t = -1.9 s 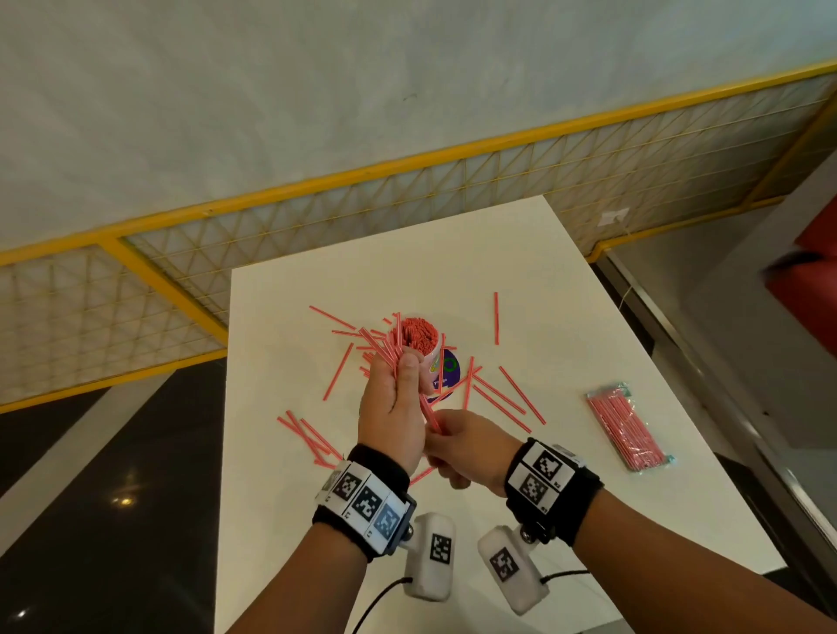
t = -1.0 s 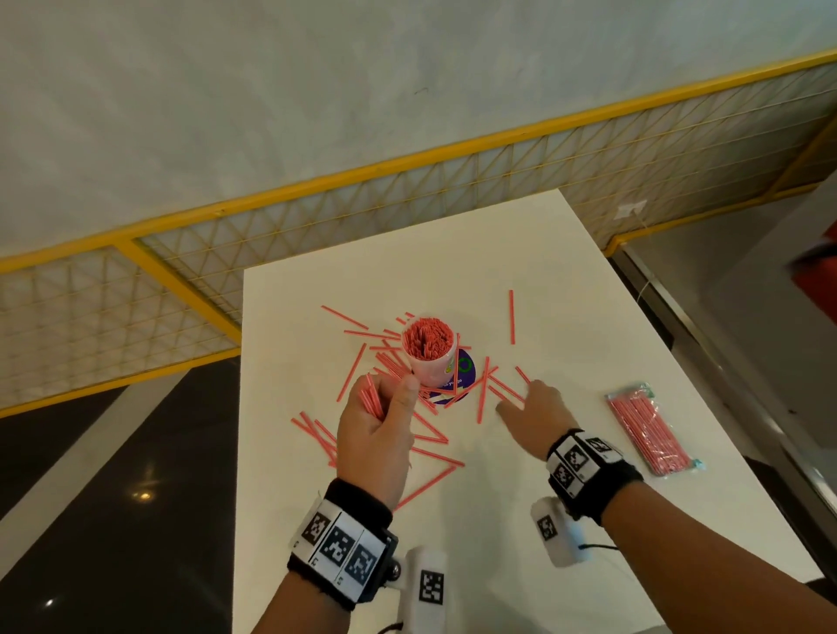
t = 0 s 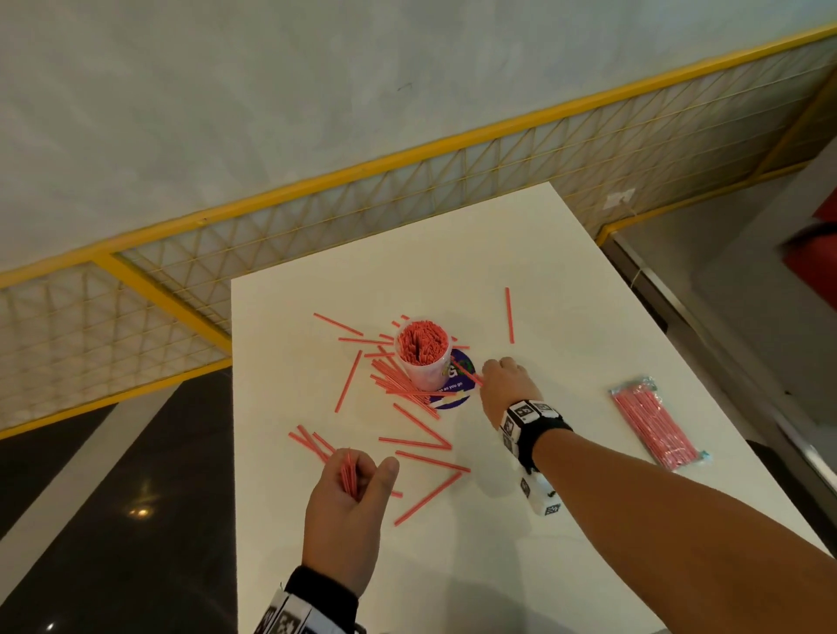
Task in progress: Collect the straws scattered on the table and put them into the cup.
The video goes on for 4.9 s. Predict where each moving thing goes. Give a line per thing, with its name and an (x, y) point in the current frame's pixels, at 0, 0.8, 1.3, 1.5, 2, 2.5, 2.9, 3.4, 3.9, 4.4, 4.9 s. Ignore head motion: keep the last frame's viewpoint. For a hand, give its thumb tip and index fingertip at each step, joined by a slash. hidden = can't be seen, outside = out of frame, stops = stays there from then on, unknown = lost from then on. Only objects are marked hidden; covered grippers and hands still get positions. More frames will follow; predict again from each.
bunch of red straws: (349, 478) (400, 465) (443, 476) (403, 488) (374, 471) (413, 455) (417, 442) (428, 438) (427, 439) (417, 418) (388, 407)
left hand: (390, 461)/(371, 488) (436, 456)/(415, 481) (445, 435)/(470, 449) (401, 456)/(416, 469) (380, 476)/(379, 471) (409, 467)/(404, 459) (403, 449)/(403, 430) (405, 436)/(413, 431) (413, 447)/(409, 440) (420, 424)/(414, 425) (428, 389)/(430, 415)
right hand: (487, 381)/(490, 372) (521, 403)/(523, 399) (444, 462)/(448, 462) (438, 454)/(438, 437) (453, 501)/(447, 491) (491, 500)/(483, 486) (500, 496)/(489, 476) (527, 432)/(533, 431) (531, 455)/(531, 453) (501, 429)/(505, 438) (420, 448)/(412, 414)

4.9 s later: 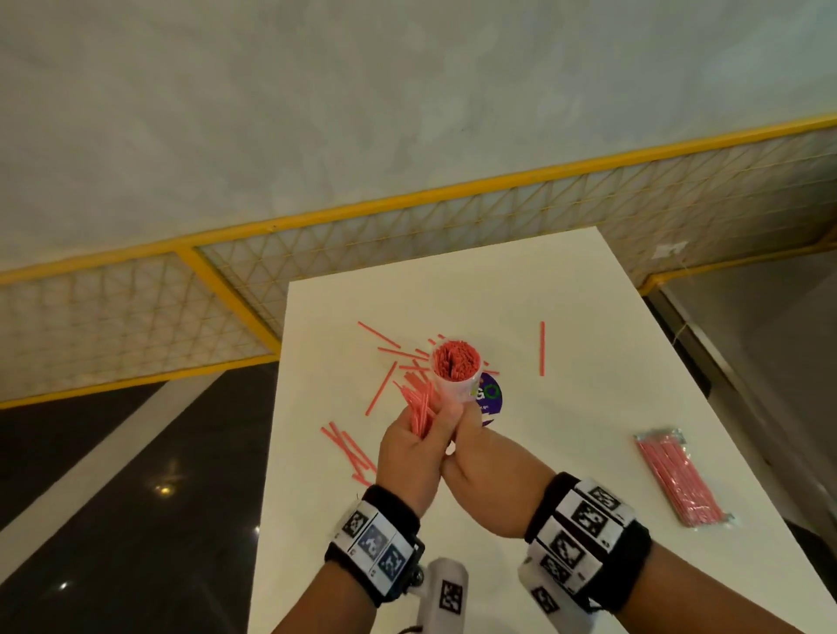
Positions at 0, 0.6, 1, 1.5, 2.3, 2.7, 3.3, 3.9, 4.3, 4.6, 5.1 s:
bunch of red straws: (420, 409) (448, 396) (448, 378) (441, 339) (445, 331) (446, 336) (453, 355) (449, 356) hidden hidden hidden
left hand: (458, 398)/(456, 422) (455, 365)/(470, 401) (471, 375)/(485, 394) (459, 342)/(467, 349) (453, 339)/(449, 344) (455, 346)/(453, 355) (463, 371)/(469, 372) (459, 364)/(456, 353) (475, 391)/(472, 354) (444, 420)/(443, 388) (413, 510)/(418, 501)
right hand: (444, 451)/(440, 420) (434, 476)/(429, 440) (457, 438)/(457, 440) (446, 353)/(448, 359) (447, 360)/(450, 362) (450, 340)/(449, 347) (463, 358)/(466, 365) (461, 360)/(451, 359) (526, 372)/(524, 356) (512, 367)/(535, 341) (463, 370)/(457, 354)

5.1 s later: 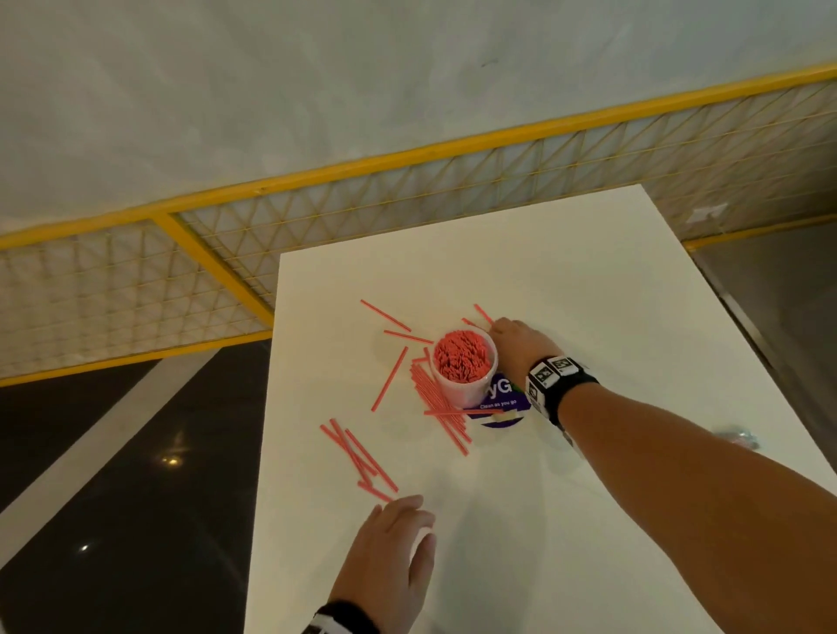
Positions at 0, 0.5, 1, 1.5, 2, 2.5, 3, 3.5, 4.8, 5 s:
small bunch of red straws: (357, 456) (352, 479) (348, 505) (394, 516) (390, 521) (396, 543) (419, 518) (449, 543) (451, 314) (447, 306)
few red straws: (481, 322) (531, 429) (543, 459) (536, 467) (536, 465) (585, 445) (526, 475) (462, 459) hidden hidden
left hand: (434, 538)/(438, 522) (370, 510)/(392, 465) (338, 486)/(355, 473) (377, 492)/(378, 479) (365, 508)/(369, 489) (372, 532)/(372, 507) (410, 501)/(411, 496) (478, 469)/(468, 471) (471, 320)/(475, 351) (463, 313)/(464, 343)
right hand: (486, 359)/(479, 339) (555, 451)/(537, 429) (557, 483)/(560, 448) (561, 485)/(566, 476) (560, 487)/(563, 475) (585, 469)/(598, 472) (547, 492)/(545, 481) (458, 481)/(465, 482) (454, 371)/(461, 364) (482, 351)/(477, 310)

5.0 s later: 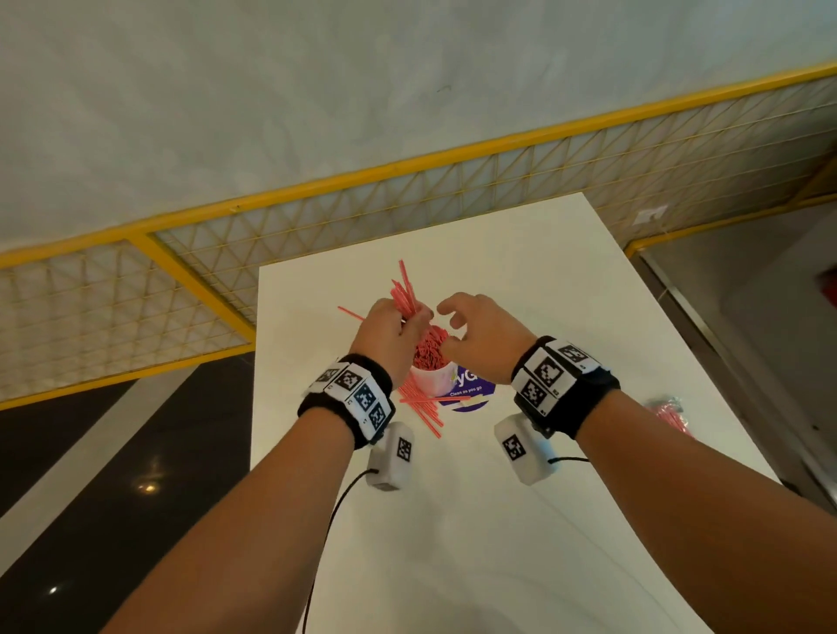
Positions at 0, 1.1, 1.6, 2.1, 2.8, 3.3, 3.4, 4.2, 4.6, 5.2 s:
small bunch of red straws: (405, 298) (431, 322) (426, 325) (424, 326) (421, 327) (418, 335) (419, 337) hidden hidden hidden
bundle of red straws: (420, 404) (420, 404) (420, 404) (420, 404) (420, 404) (420, 404) (420, 404) (420, 404) (380, 371) (401, 394)
left hand: (426, 308)/(427, 333) (440, 346)/(431, 361) (432, 341)/(434, 349) unknown
right hand: (442, 339)/(438, 305) (436, 318)/(427, 320) (426, 328)/(420, 321) (424, 332)/(420, 314) (465, 360)/(455, 345) (436, 351)/(432, 334) (436, 348)/(430, 341) (434, 430)/(434, 409) (399, 427)/(397, 388) (415, 451)/(413, 448)

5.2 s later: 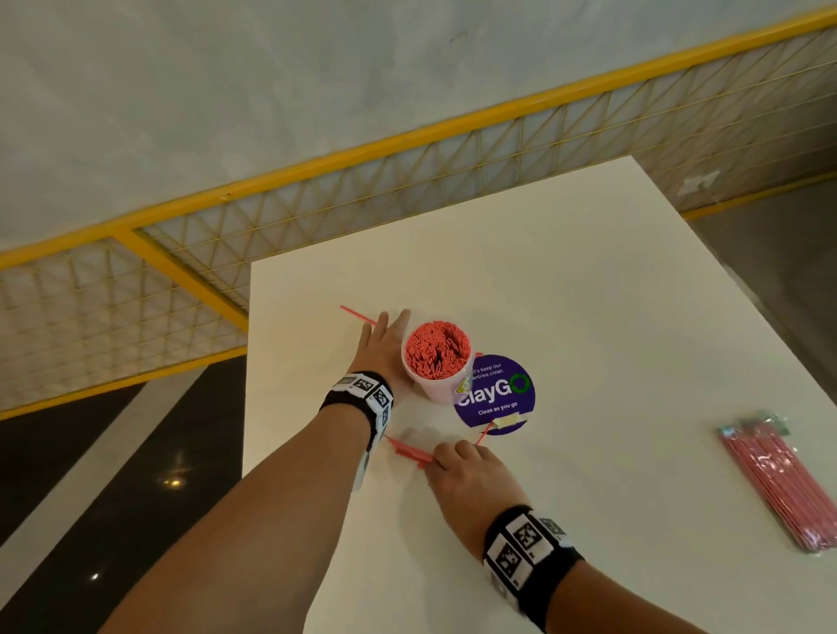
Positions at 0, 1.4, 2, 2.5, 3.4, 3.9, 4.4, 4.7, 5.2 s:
bundle of red straws: (416, 452) (578, 592) (664, 564) (541, 568) (549, 568) (518, 594) outside outside outside
few thin red straws: (373, 327) (432, 521) (441, 484) (371, 474) (398, 586) (359, 520) (423, 494) (442, 511) hidden
left hand: (425, 359)/(416, 319) (440, 526)/(409, 503) (425, 497)/(414, 492) (367, 498)/(356, 490) (386, 583)/(385, 561) (374, 511)/(394, 513) (474, 449)/(475, 458) (474, 468)/(477, 491) (484, 459)/(485, 457)
right hand: (438, 487)/(435, 482) (579, 540)/(551, 517) (579, 502)/(585, 521) (542, 513)/(536, 498) (552, 512)/(556, 502) (529, 534)/(531, 532) (431, 522)/(410, 478) (467, 550)/(463, 467) (480, 554)/(438, 423)

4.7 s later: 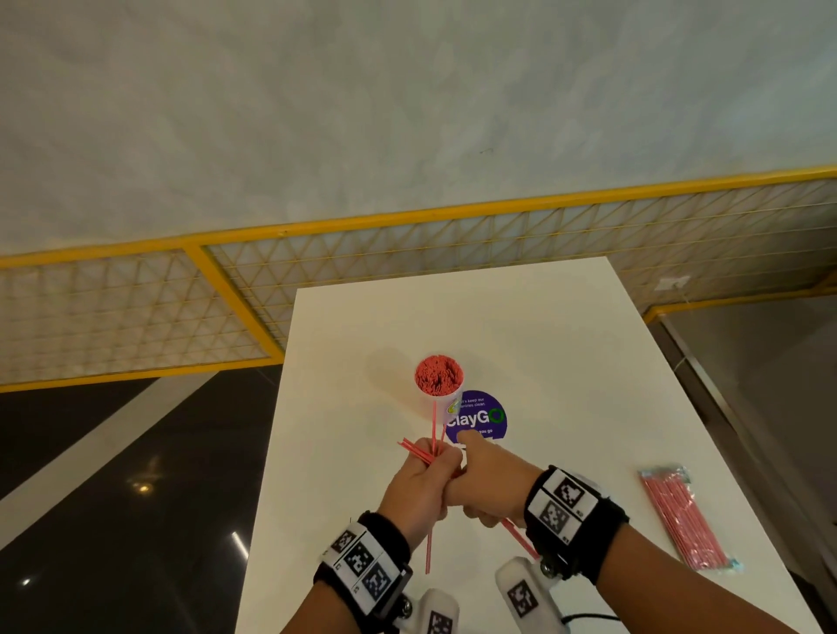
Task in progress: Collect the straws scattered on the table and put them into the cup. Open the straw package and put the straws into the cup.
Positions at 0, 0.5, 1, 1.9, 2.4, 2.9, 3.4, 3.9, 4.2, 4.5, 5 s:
bundle of red straws: (438, 465) (442, 441) (417, 380) (428, 359) (443, 355) (441, 361) (439, 347) (437, 349) (431, 358) (427, 366) (442, 367)
left hand: (455, 450)/(455, 467) (463, 441)/(464, 439) (426, 376)/(432, 367) (441, 349)/(454, 349) (452, 346)/(447, 335) (445, 386)/(440, 383) (441, 371)/(443, 376) (436, 382)/(440, 370) (449, 364)/(448, 341) (446, 357)/(447, 352) (441, 363)/(438, 344)
right hand: (443, 501)/(447, 455) (452, 497)/(435, 421) (433, 456)/(421, 447) (431, 439)/(423, 437) (442, 362)/(445, 377) (430, 366)/(421, 369) (429, 355)/(433, 362) (430, 359)/(429, 361) (433, 375)/(432, 371) (429, 374)/(431, 370) (455, 386)/(455, 369)

